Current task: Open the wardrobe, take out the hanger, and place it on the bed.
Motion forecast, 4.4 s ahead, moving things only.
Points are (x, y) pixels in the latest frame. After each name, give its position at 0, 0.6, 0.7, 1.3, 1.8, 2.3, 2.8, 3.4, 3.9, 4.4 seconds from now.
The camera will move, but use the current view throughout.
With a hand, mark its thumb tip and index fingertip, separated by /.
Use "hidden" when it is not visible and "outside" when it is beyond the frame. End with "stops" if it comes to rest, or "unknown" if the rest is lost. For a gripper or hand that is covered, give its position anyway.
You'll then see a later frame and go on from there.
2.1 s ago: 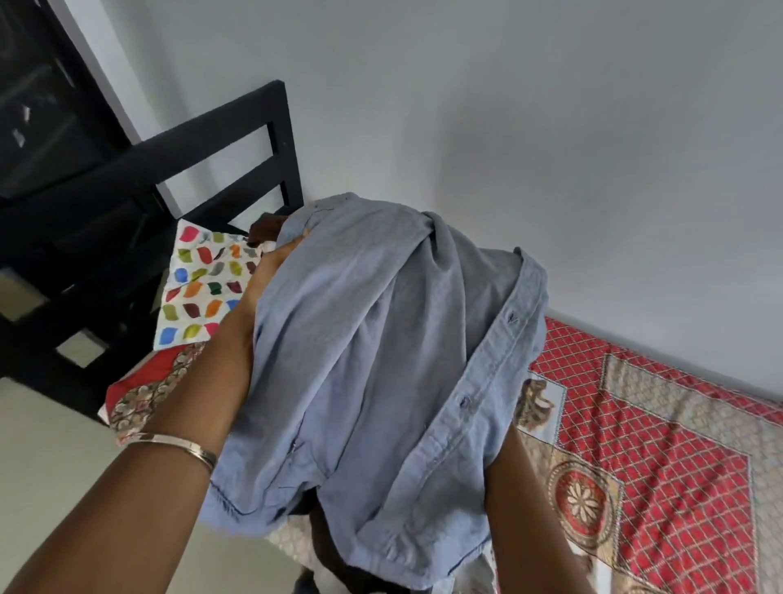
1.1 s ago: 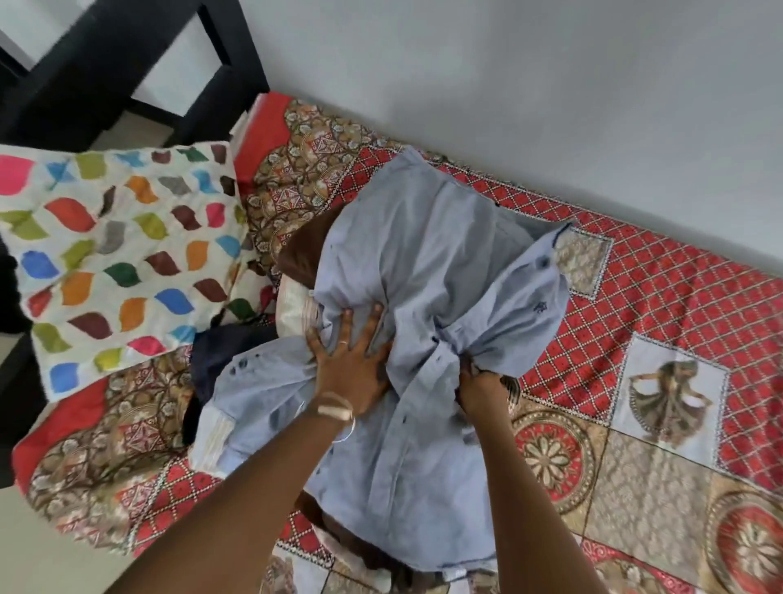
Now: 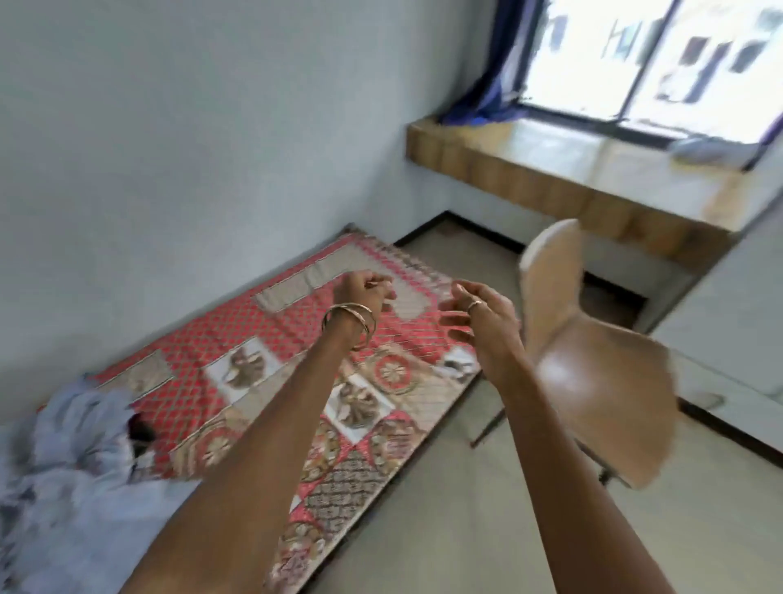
left hand: (385, 288)/(391, 285) outside outside outside outside outside outside outside outside outside
right hand: (456, 291)/(449, 288) outside outside outside outside outside outside unknown

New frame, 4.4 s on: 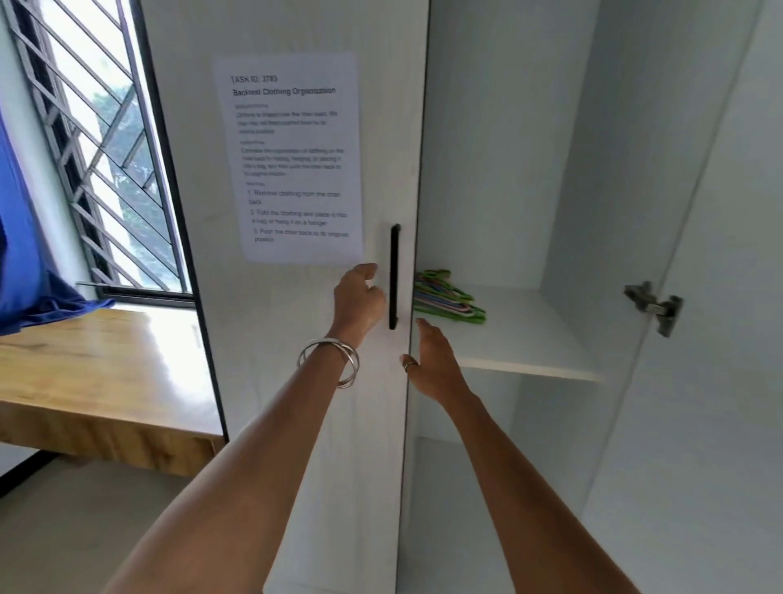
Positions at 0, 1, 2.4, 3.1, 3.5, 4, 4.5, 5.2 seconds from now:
white wardrobe door with paper notice: (306, 288) (247, 357) (106, 392) stops
bunch of colorful plastic hangers: (443, 299) (443, 299) (443, 299) (417, 292) (416, 294) (415, 300) (409, 281) (381, 291)
left hand: (373, 291)/(376, 269) (201, 332)/(217, 373) (341, 336)/(353, 330) (407, 289)/(399, 296) (406, 281)/(401, 286) (420, 284)/(407, 295) (414, 269)/(409, 278) (379, 297)/(372, 289)
right hand: (405, 352)/(423, 316) (243, 447)/(278, 407) (364, 350)/(364, 357) (439, 281)/(457, 287) (440, 293)/(446, 288) (441, 295)/(446, 292) (444, 287)/(449, 282) (404, 349)/(405, 333)

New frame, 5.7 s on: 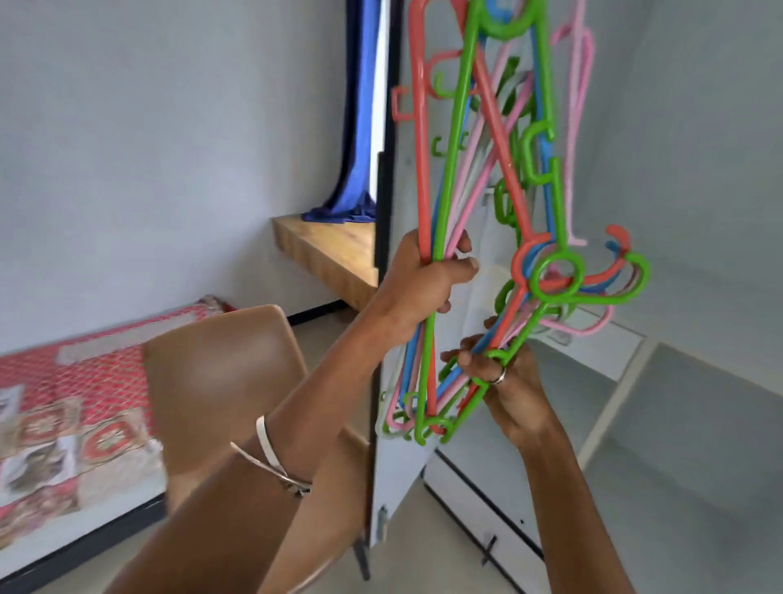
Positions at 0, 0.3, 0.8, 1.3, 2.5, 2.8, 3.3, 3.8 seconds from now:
bunch of colorful plastic hangers: (483, 220) (160, 271) outside outside (150, 351) (184, 354) (171, 341) (133, 345)
left hand: (471, 266)/(466, 253) (176, 290)/(165, 280) outside outside (156, 376)/(155, 379) (177, 383)/(185, 382) (150, 385)/(155, 384) outside
right hand: (455, 361)/(475, 336) (199, 402)/(230, 379) outside outside (177, 387)/(183, 384) (203, 393)/(212, 391) (187, 374)/(197, 370) (35, 391)/(36, 392)

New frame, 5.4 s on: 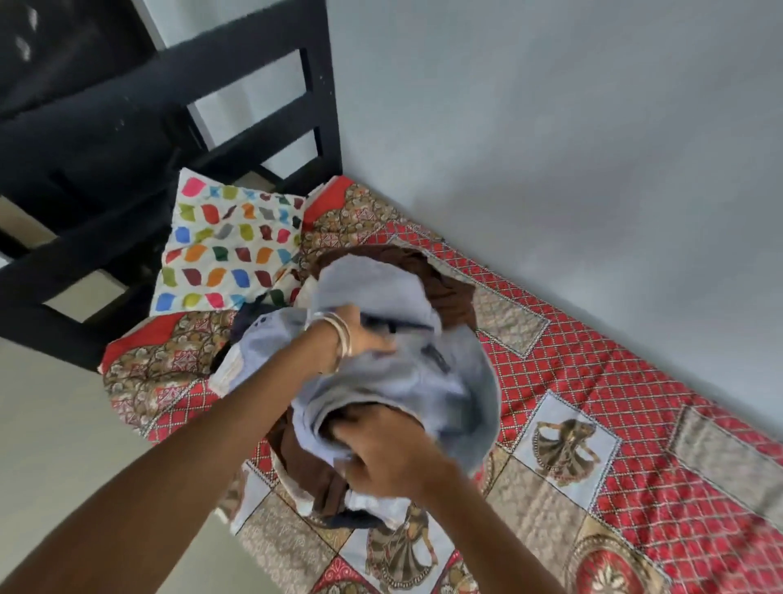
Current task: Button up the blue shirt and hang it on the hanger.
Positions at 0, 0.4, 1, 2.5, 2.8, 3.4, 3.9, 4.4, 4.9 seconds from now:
blue button-up shirt: (398, 374) (406, 451) outside outside outside (649, 574) (596, 568) outside (600, 580)
left hand: (382, 330)/(365, 329) (438, 352)/(453, 353) outside outside (707, 572)/(710, 566) (690, 418)/(669, 361) outside outside outside
right hand: (340, 461)/(337, 443) (525, 397)/(530, 409) outside outside outside outside outside outside outside

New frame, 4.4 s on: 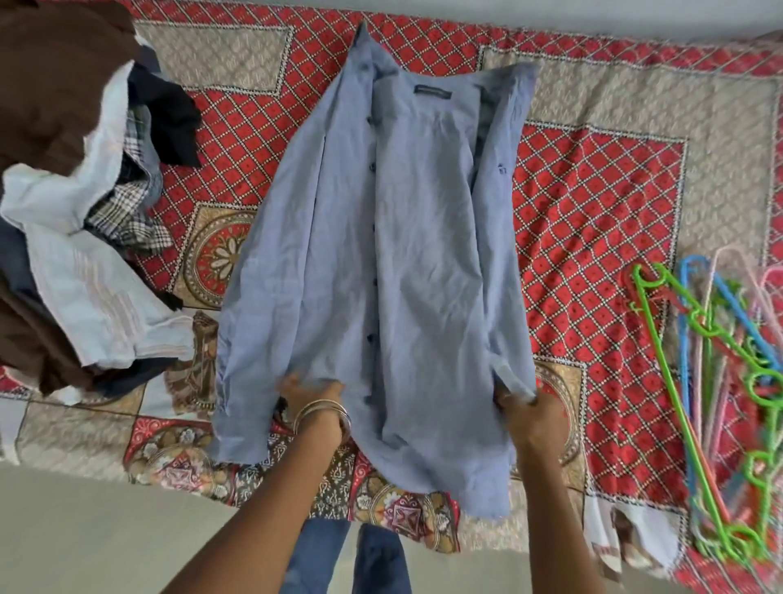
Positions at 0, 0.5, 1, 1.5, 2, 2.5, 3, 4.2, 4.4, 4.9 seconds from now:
blue button-up shirt: (398, 282) (387, 271) (382, 275) (364, 258) (353, 260) stops
left hand: (341, 384)/(302, 374) (301, 422)/(282, 392) (318, 359)/(312, 340) (319, 349)/(318, 346) (325, 362)/(319, 366) (328, 358)/(328, 361) (336, 350)/(337, 353) stops
right hand: (499, 391)/(517, 404) (366, 488)/(363, 474) (466, 379)/(475, 401) (348, 381)/(345, 391) (354, 372)/(357, 372) (339, 363)/(344, 349) (346, 363)/(364, 338) (340, 373)/(356, 340) (352, 366)/(353, 343) (341, 363)/(348, 344)

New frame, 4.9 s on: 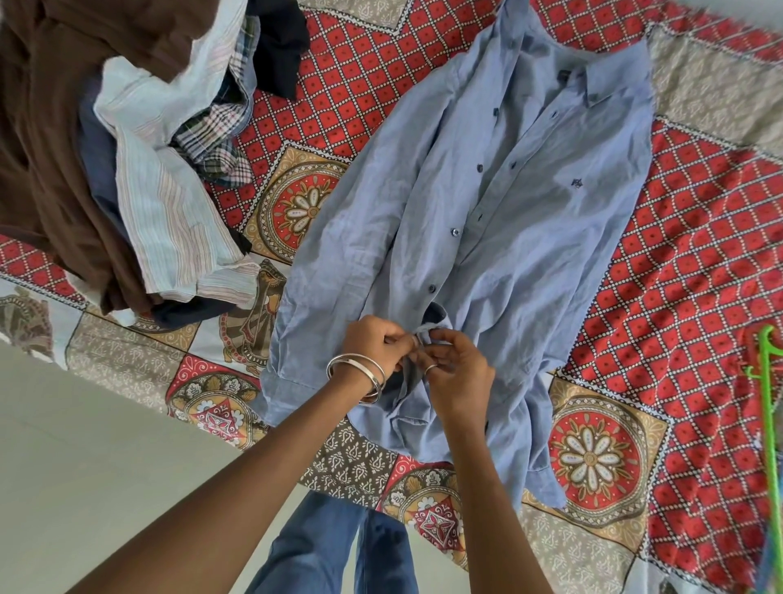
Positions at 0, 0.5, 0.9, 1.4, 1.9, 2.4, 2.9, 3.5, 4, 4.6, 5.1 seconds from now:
left hand: (414, 339)/(411, 343) (404, 330)/(402, 290) (414, 327)/(419, 294) (401, 336)/(406, 306) (426, 287)/(427, 283) (423, 284)/(420, 287) (422, 276)/(416, 281) (434, 268)/(427, 273) (431, 270)/(429, 274) (444, 269)/(426, 287) (425, 277)/(422, 280)
right hand: (414, 354)/(426, 336) (423, 352)/(416, 343) (422, 348)/(427, 339) (462, 347)/(456, 333) (472, 307)/(465, 323) (451, 307)/(452, 290) (449, 305)/(460, 321) (492, 284)/(496, 285) (442, 287)/(451, 273) (444, 290)/(452, 271) (435, 287)/(444, 272)

